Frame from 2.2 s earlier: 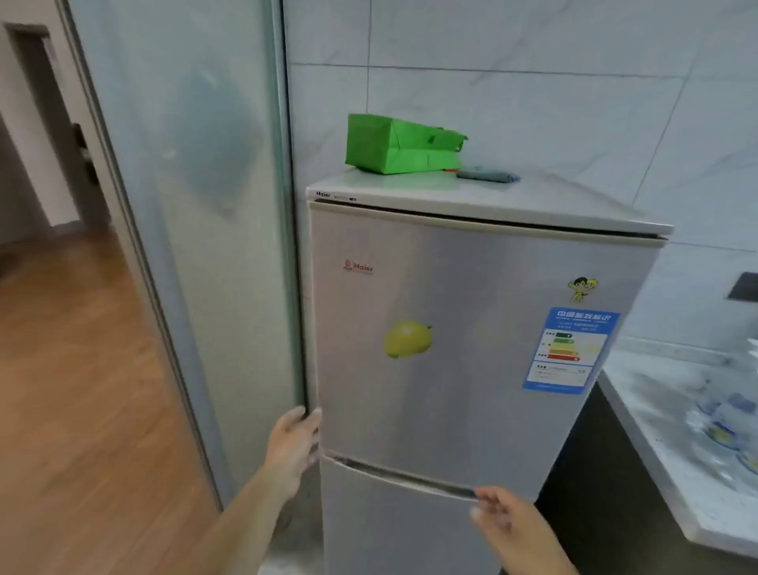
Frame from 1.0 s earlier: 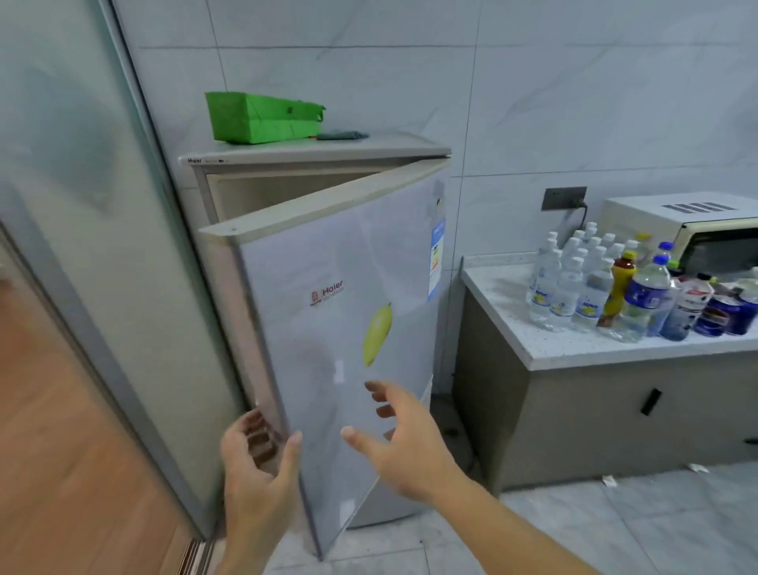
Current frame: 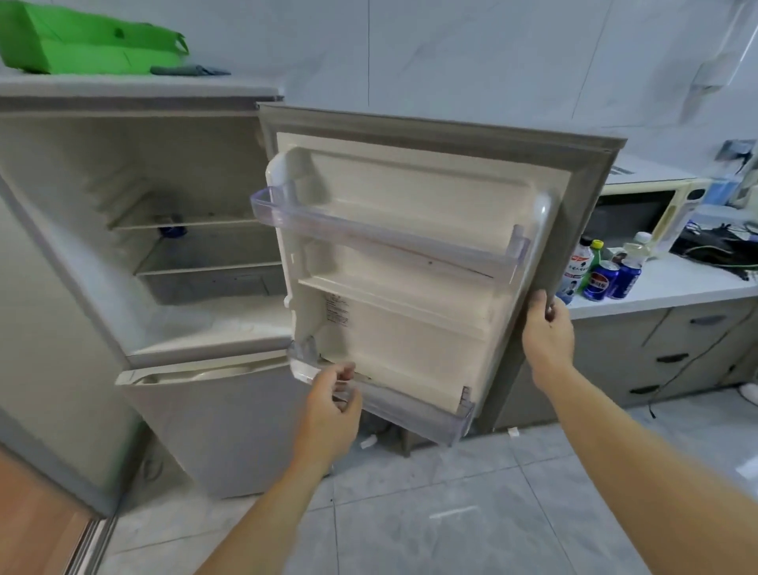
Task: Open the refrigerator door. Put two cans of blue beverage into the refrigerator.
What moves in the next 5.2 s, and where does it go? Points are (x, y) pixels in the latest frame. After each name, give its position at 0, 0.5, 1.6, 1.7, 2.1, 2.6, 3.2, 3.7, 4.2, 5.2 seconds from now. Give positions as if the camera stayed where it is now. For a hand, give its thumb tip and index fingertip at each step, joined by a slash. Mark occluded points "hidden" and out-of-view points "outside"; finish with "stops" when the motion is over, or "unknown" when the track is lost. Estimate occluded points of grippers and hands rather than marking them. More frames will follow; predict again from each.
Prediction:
silver upper refrigerator door: (415, 279) (392, 254) (364, 277) stops
blue Pepsi can: (600, 280) (600, 280) (600, 280) (600, 280) (601, 278) (609, 286) (543, 443) (289, 542) (121, 376) (114, 269)
blue Pepsi can: (624, 277) (624, 277) (624, 277) (624, 277) (628, 274) (628, 276) (559, 392) (339, 456) (206, 349) (151, 241)
left hand: (358, 389)/(358, 368) (436, 379)/(420, 346) (629, 303)/(602, 287) (635, 294)/(600, 276) (623, 284)/(592, 270) (631, 291)/(604, 276) (546, 429)/(523, 428) (288, 532)/(286, 521) (123, 361)/(125, 364) (136, 272)/(109, 262)
right hand: (541, 290)/(530, 297) (533, 244)/(519, 252) (650, 297)/(654, 295) (651, 289)/(658, 286) (622, 278)/(632, 263) (620, 281)/(625, 267) (556, 382)/(533, 371) (318, 430)/(309, 451) (189, 342)/(199, 339) (142, 249)/(153, 235)

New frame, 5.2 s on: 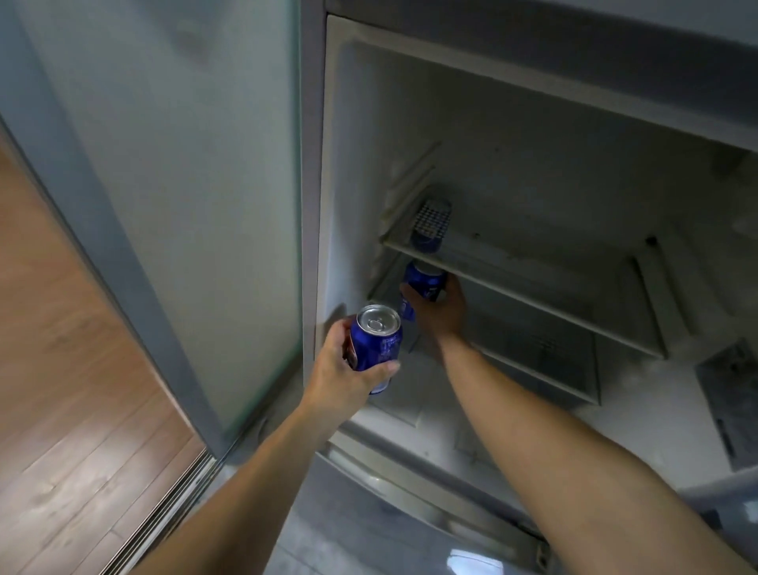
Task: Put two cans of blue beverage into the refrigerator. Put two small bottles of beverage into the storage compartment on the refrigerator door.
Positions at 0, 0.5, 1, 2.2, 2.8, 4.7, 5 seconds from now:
blue Pepsi can: (375, 344) (380, 327) (381, 325) (407, 265) (405, 259) hidden hidden
blue Pepsi can: (423, 286) (419, 245) (420, 232) (420, 232) (420, 232) hidden hidden
left hand: (403, 367)/(371, 323) (404, 351)/(375, 312) (404, 345)/(378, 308) (356, 325)/(363, 311) (327, 337)/(335, 332) outside outside
right hand: (403, 286)/(425, 273) (418, 252)/(417, 248) (421, 265)/(415, 266) (391, 278)/(420, 265) (403, 288)/(414, 278) unknown

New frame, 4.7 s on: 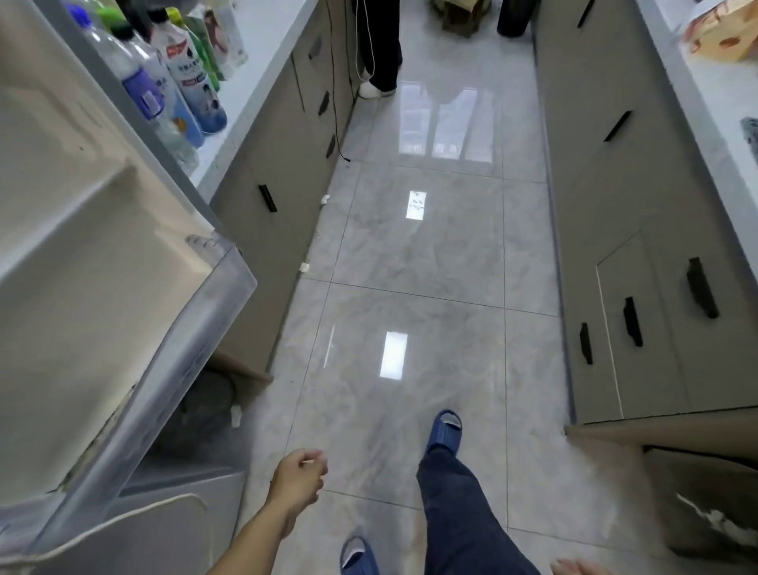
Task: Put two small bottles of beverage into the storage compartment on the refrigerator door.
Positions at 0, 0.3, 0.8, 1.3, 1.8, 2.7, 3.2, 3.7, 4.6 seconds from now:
small cola bottle with red cap: hidden hidden (178, 47) (178, 47) (178, 47) (188, 48) outside (239, 1) (314, 213)
small green bottle with yellow cap: (197, 50) (197, 50) (197, 50) (197, 50) (197, 50) (196, 50) (196, 4) (258, 13) (311, 149)
left hand: (322, 458)/(324, 461) (341, 397)/(344, 402) (345, 323)/(350, 322) (304, 222)/(312, 224) (271, 99)/(265, 91) (165, 34)/(152, 32) outside outside (304, 214)/(300, 212)

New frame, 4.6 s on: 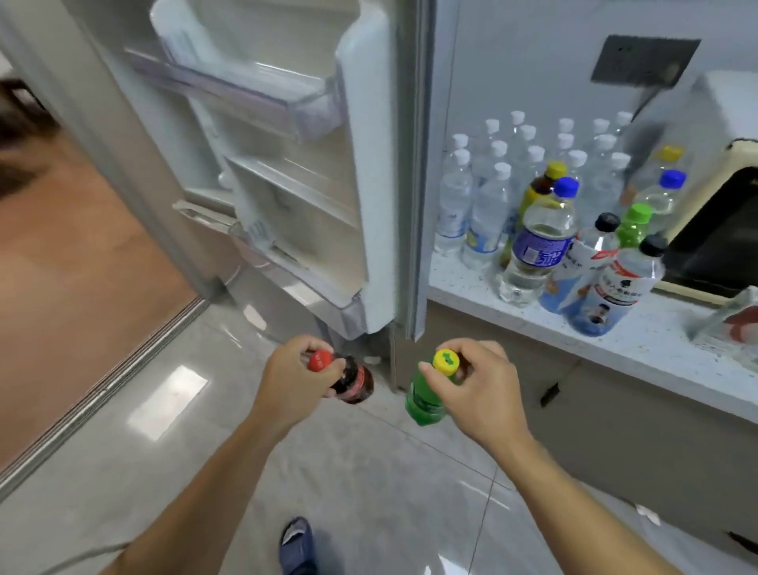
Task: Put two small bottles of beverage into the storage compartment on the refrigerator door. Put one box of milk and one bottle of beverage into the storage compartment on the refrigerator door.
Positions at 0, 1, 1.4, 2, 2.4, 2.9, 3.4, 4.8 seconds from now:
small cola bottle with red cap: (343, 376) (230, 213) (243, 220) stops
small green bottle with yellow cap: (431, 389) (272, 238) (276, 240) (275, 237) stops
left hand: (339, 364)/(333, 357) (237, 196)/(231, 193) (246, 211)/(250, 191) (242, 212)/(250, 194) (202, 200)/(206, 181) (269, 263)/(271, 244) (425, 353)/(432, 340) (740, 331)/(704, 297)
right hand: (425, 368)/(436, 367) (256, 223)/(265, 212) (258, 227)/(269, 213) (251, 232)/(269, 220) (241, 232)/(261, 213) (325, 300)/(319, 299) (495, 404)/(485, 400) outside

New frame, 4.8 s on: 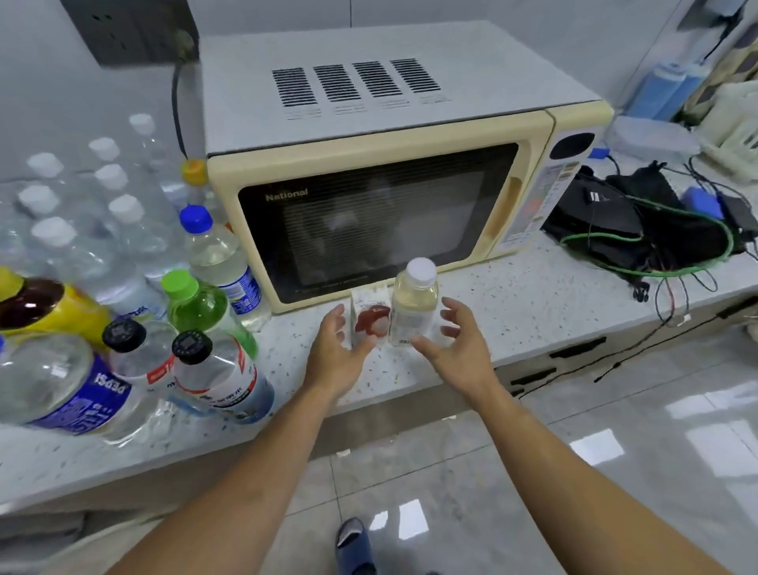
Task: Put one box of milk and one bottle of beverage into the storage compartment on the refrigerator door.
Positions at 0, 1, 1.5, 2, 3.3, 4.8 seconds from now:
white and brown milk carton: (371, 315) (302, 460) outside hidden outside outside
pale drink bottle with white cap: (413, 303) (393, 372) outside outside outside outside
left hand: (374, 330)/(340, 302) (267, 459)/(303, 436) outside unknown
right hand: (407, 335)/(441, 299) (384, 378)/(385, 360) outside outside outside outside

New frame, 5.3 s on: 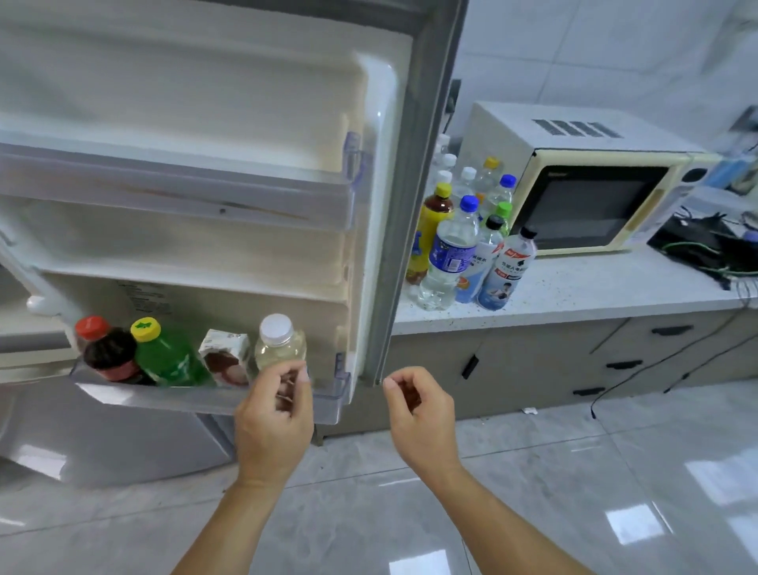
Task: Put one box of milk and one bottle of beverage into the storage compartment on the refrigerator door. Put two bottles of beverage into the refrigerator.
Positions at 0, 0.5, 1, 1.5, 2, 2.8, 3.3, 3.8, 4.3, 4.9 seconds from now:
black-capped blue bottle with grapefruit label: (478, 260) (478, 260) (478, 260) (478, 260) (478, 260) (509, 268) (500, 275) (479, 338) (449, 507) outside
black-capped blue bottle with portrait label: (507, 269) (507, 269) (507, 269) (507, 269) (508, 268) (547, 267) (548, 267) (550, 311) (485, 427) outside
left hand: (300, 374)/(301, 364) (457, 405)/(472, 396) (508, 380)/(512, 369) (488, 305)/(484, 288) (516, 246)/(503, 208) (530, 259)/(530, 221) (541, 280)/(511, 258) (517, 319)/(492, 318) (493, 481)/(455, 472) outside
right hand: (389, 381)/(387, 392) (533, 394)/(528, 407) (575, 369)/(581, 372) (543, 303)/(551, 291) (507, 266)/(522, 236) (549, 261)/(565, 244) (554, 261)/(561, 241) (560, 298)/(561, 278) (494, 392)/(471, 403) outside

